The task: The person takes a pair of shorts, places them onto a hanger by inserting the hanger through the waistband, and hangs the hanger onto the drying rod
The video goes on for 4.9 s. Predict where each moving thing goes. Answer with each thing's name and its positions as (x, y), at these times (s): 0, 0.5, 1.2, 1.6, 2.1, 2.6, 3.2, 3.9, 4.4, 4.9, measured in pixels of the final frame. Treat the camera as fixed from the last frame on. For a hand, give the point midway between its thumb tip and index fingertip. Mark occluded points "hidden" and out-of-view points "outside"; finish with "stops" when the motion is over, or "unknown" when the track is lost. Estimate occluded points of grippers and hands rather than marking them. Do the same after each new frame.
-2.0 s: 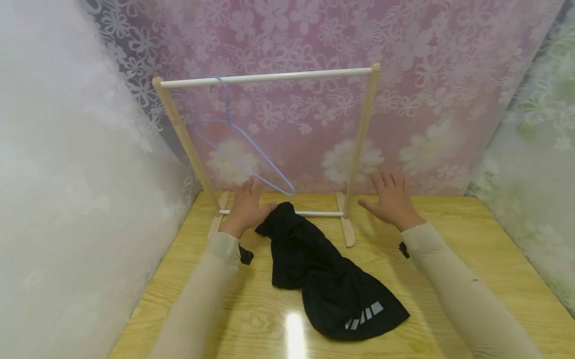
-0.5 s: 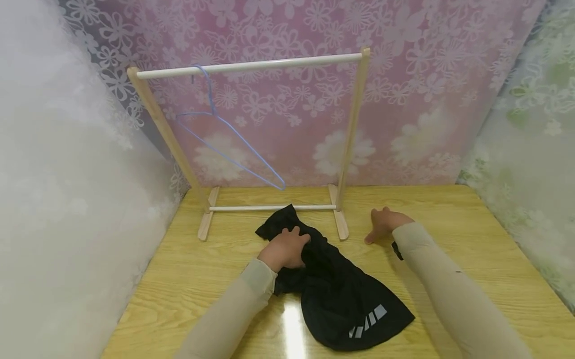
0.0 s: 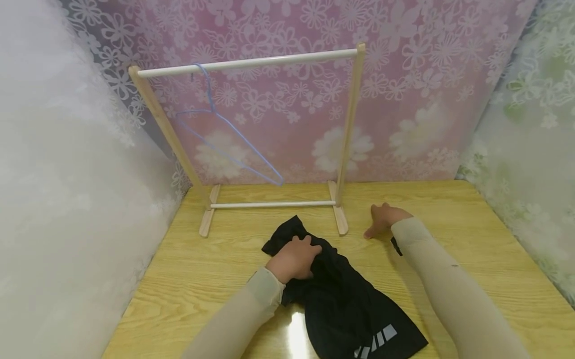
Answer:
black shorts: (338, 292) (345, 307) (340, 301) (321, 287) (310, 274) (309, 268) (309, 270) (309, 287) (301, 292) (295, 290)
left hand: (323, 262) (332, 273) (318, 260) (303, 245) (301, 242) (304, 256) (318, 264) (315, 272) (288, 280) (303, 258)
right hand: (374, 221) (374, 220) (363, 227) (345, 302) (336, 278) (318, 248) (319, 259) (314, 267) (329, 237) (307, 264)

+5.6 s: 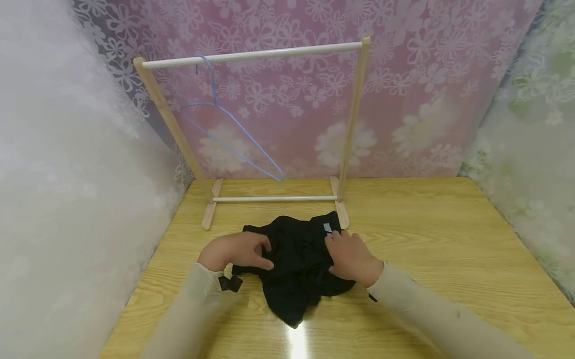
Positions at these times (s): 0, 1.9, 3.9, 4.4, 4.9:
black shorts: (296, 263) (284, 227) (328, 273) (308, 213) (303, 272)
left hand: (280, 255) (247, 212) (324, 212) unknown

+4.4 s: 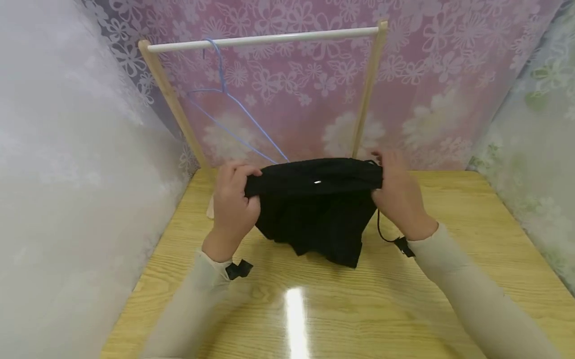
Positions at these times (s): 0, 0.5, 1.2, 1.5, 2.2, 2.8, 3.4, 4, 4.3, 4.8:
black shorts: (314, 207) (309, 268) (316, 273) (315, 271) (309, 272) (310, 278) stops
right hand: (370, 171) (384, 193) (357, 189) (352, 188) (359, 199) (359, 200) (362, 200) (360, 198) stops

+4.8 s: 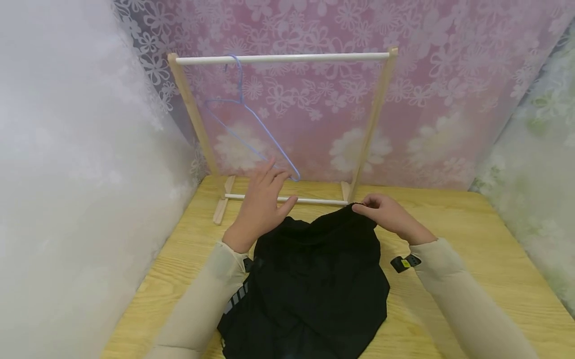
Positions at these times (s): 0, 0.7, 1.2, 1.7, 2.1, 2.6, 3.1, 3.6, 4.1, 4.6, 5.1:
black shorts: (314, 286) (313, 287) (316, 285) (320, 281) (322, 280) (321, 279) (322, 279) stops
light blue wire hanger: (247, 125) (238, 131) (247, 104) (289, 122) (305, 144) (297, 152) (301, 186) (290, 188) (285, 190) (276, 189) (276, 187)
left hand: (301, 185) (286, 176) (280, 175) (253, 184) (253, 193) (243, 190) (243, 194) (234, 192) (231, 193) (223, 192) (220, 191)
right hand: (362, 209) (361, 211) (365, 206) (368, 199) (367, 200) (370, 202) (369, 201) (377, 200) stops

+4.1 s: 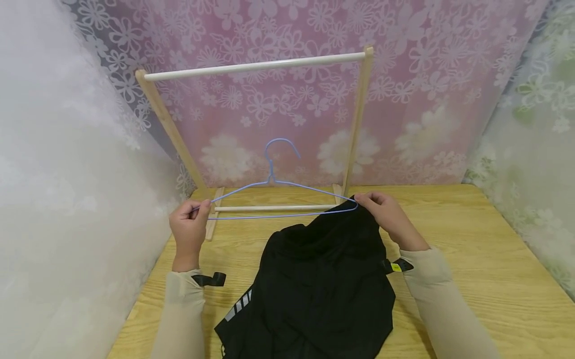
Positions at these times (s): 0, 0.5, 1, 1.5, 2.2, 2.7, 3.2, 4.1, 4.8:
light blue wire hanger: (272, 198) (264, 198) (263, 197) (261, 195) (267, 198) (266, 201) (273, 199) (297, 209) (316, 214)
left hand: (214, 207) (206, 208) (203, 206) (203, 207) (206, 207) (208, 206) (212, 202) (235, 207) (256, 211)
right hand: (363, 201) (365, 200) (366, 199) (368, 198) (367, 198) (364, 198) (356, 202) (343, 210) (343, 208)

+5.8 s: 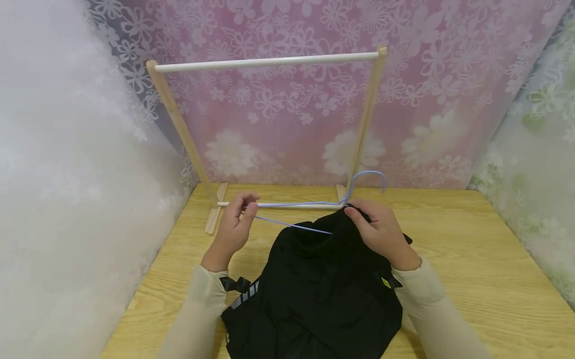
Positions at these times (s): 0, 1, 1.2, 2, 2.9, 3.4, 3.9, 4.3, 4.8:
black shorts: (325, 290) (322, 286) (320, 284) (318, 285) (323, 282) (321, 279) (317, 282) stops
light blue wire hanger: (339, 218) (340, 206) (338, 202) (338, 202) (357, 203) (351, 210) (355, 217) stops
left hand: (263, 202) (273, 202) (282, 205) (304, 227) (285, 213) (271, 207) (268, 215) (260, 211) (253, 208)
right hand: (351, 210) (354, 194) (352, 190) (351, 187) (373, 189) (368, 195) (369, 203) (366, 205) (363, 206)

